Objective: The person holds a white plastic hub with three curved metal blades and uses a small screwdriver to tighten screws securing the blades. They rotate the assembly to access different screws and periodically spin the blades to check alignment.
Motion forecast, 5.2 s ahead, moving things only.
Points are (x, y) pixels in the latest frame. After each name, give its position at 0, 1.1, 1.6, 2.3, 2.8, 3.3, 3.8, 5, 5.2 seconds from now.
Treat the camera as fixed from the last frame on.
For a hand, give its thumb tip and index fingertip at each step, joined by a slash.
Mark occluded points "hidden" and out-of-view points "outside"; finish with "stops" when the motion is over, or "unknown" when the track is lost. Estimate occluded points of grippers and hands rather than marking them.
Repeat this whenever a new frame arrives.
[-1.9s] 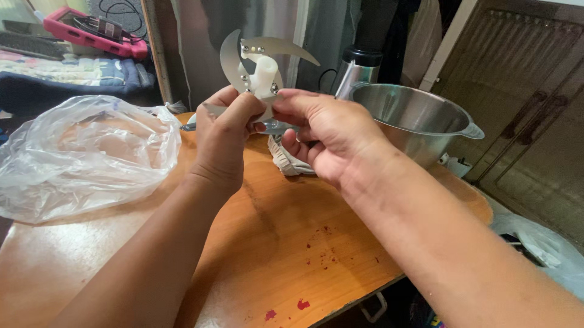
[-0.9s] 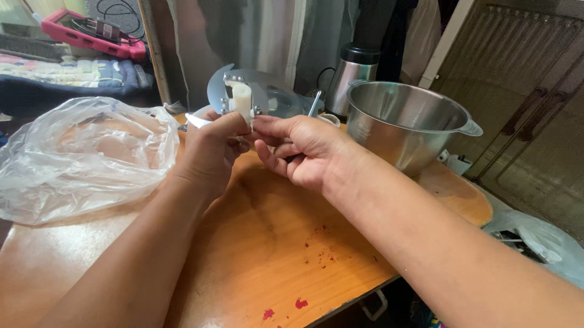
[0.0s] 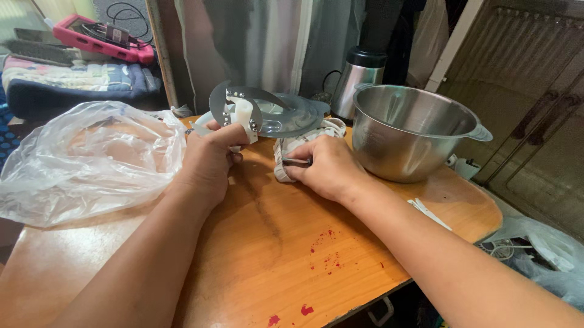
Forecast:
white plastic hub with curved metal blades: (243, 115) (258, 111) (278, 95) (290, 89) (286, 88) (286, 90) (292, 95) (275, 102) (273, 104)
small black-handled screwdriver: (301, 162) (317, 118) (324, 112) (346, 108) (339, 104) (336, 101) (333, 98) (329, 113) (329, 110)
left hand: (244, 136)/(241, 124) (259, 131)/(260, 126) (277, 119)/(276, 110) (291, 112)/(278, 113) (285, 111)/(263, 121) (284, 112)/(255, 123) (284, 120)/(266, 124) (283, 120)/(258, 135) (276, 119)/(262, 130)
right hand: (287, 170)/(288, 159) (282, 133)/(281, 128) (294, 120)/(287, 114) (301, 111)/(297, 109) (298, 113)/(292, 110) (295, 114)/(294, 111) (298, 111)/(300, 114) (287, 121)/(288, 125) (287, 117)/(287, 124)

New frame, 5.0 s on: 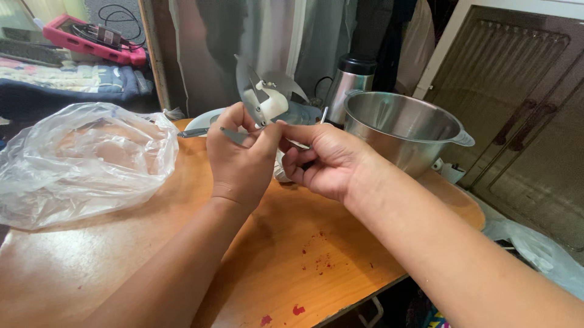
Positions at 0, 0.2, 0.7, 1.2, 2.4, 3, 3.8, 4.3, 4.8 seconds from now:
white plastic hub with curved metal blades: (271, 106) (268, 107) (259, 107) (260, 109) (265, 118) stops
small black-handled screwdriver: (323, 118) (323, 114) (301, 100) (292, 110) (295, 113) (295, 107) (293, 109) (295, 110) (302, 93)
left hand: (278, 123)/(254, 137) (272, 122)/(257, 133) (264, 117)/(260, 118) (264, 118)/(265, 115) (269, 123)/(270, 123) stops
right hand: (282, 125)/(283, 128) (282, 121)/(282, 128) (278, 113)/(274, 114) (271, 117)/(273, 111) (272, 127)/(284, 118) (278, 124)/(280, 117) (279, 127)/(279, 121) (278, 127)/(283, 126) (288, 118)/(297, 106)

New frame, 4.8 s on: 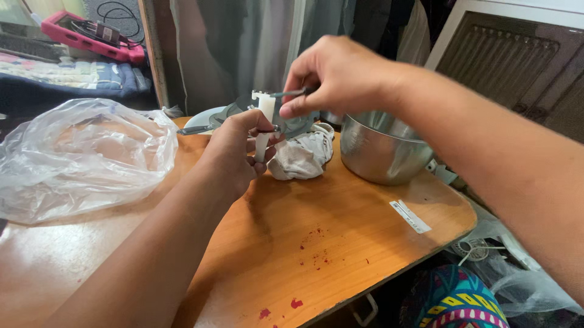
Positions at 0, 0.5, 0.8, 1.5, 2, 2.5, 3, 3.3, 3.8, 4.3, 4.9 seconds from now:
small black-handled screwdriver: (301, 92) (290, 98) (289, 101) (281, 101) (275, 103) (278, 98) (283, 95) (282, 103) (281, 106) (279, 100) (283, 113)
right hand: (287, 116)/(296, 104) (301, 98)/(292, 98) (297, 101)/(286, 103) (287, 106)/(282, 83) (273, 95)/(281, 88) (281, 89)/(282, 84) (296, 91)/(290, 80) (283, 97)/(299, 88) (280, 100)/(285, 89) (271, 81)/(288, 86) (276, 87)/(295, 95)

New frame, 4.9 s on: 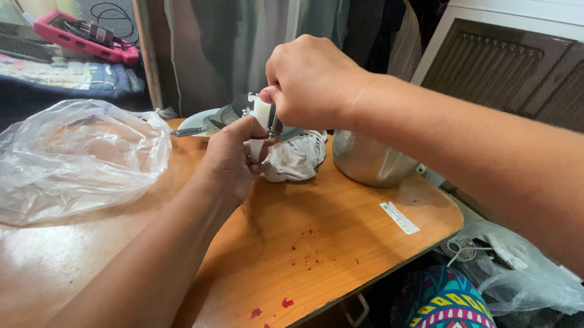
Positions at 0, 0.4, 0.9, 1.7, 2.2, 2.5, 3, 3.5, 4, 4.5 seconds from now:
white plastic hub with curved metal blades: (260, 119) (234, 101) (227, 106) (235, 110) (252, 111) (256, 109) (262, 107) stops
small black-handled screwdriver: (275, 117) (280, 117) (282, 157) (291, 151) (285, 104) (286, 110) (292, 103) (291, 105) (284, 114) (288, 107)
left hand: (259, 128)/(259, 130) (237, 114)/(235, 110) (221, 117)/(234, 111) (229, 126)/(231, 120) (248, 129)/(245, 132) (255, 128)/(249, 134) (267, 126)/(257, 129) (268, 127)/(255, 131) (259, 126)/(255, 129) (275, 133)/(264, 123)
right hand: (268, 91)/(287, 98) (293, 120)/(296, 118) (276, 169)/(277, 163) (275, 155)/(284, 159) (263, 113)/(264, 120) (261, 125)/(261, 124) (268, 124)/(272, 121) (266, 122)/(270, 122) (267, 121)/(268, 118) (269, 116)/(269, 110)

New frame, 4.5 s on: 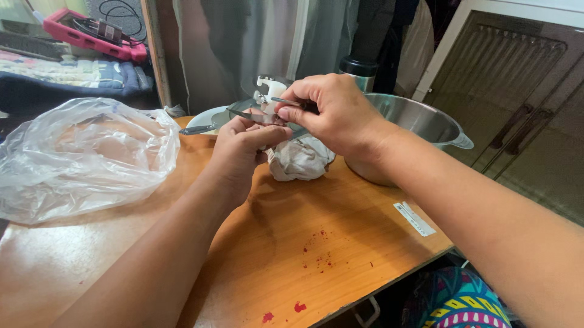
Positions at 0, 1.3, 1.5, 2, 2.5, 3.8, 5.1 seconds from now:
white plastic hub with curved metal blades: (273, 102) (272, 107) (273, 106) (277, 110) (282, 114) (280, 108) (295, 121)
small black-handled screwdriver: (300, 105) (295, 87) (294, 86) (289, 89) (283, 99) (281, 91) (294, 110)
left hand: (286, 131)/(275, 121) (279, 127)/(268, 123) (278, 129)/(268, 125) (280, 131)/(273, 127) (281, 133)/(277, 129) (280, 125)/(284, 125) (290, 138)/(289, 132)
right hand: (280, 114)/(280, 108) (303, 94)/(294, 88) (300, 96)/(288, 89) (294, 93)/(284, 92) (307, 81)/(294, 88) (292, 88)/(293, 79) (303, 98)/(310, 96)

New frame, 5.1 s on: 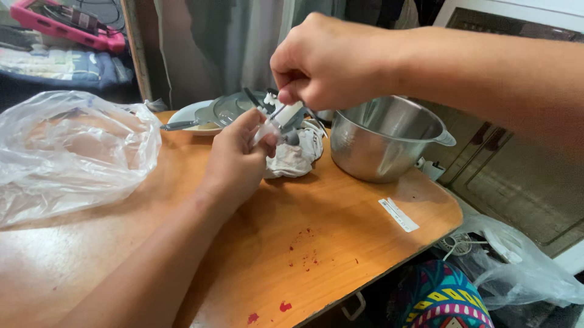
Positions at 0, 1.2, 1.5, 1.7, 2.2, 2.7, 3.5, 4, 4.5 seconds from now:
white plastic hub with curved metal blades: (281, 118) (291, 126) (293, 112) (297, 113) (296, 119) (248, 91) (260, 103) (247, 98) (258, 103)
small black-handled screwdriver: (280, 108) (306, 114) (317, 90) (303, 99) (299, 104) (282, 14) (320, 77) (337, 36) (309, 84)
left hand: (276, 135)/(275, 130) (278, 142)/(279, 119) (284, 123)/(281, 132) (285, 127)/(286, 135) (289, 135)/(281, 123) (253, 112)/(255, 107) (268, 131)/(266, 106) (260, 116)/(268, 112) (281, 128)/(280, 120)
right hand: (289, 95)/(296, 93) (305, 106)/(317, 115) (315, 107)/(318, 93) (324, 104)/(321, 96) (315, 98)/(320, 101) (285, 26)/(281, 28) (326, 82)/(317, 68) (337, 31)/(344, 25) (317, 69)/(314, 68)

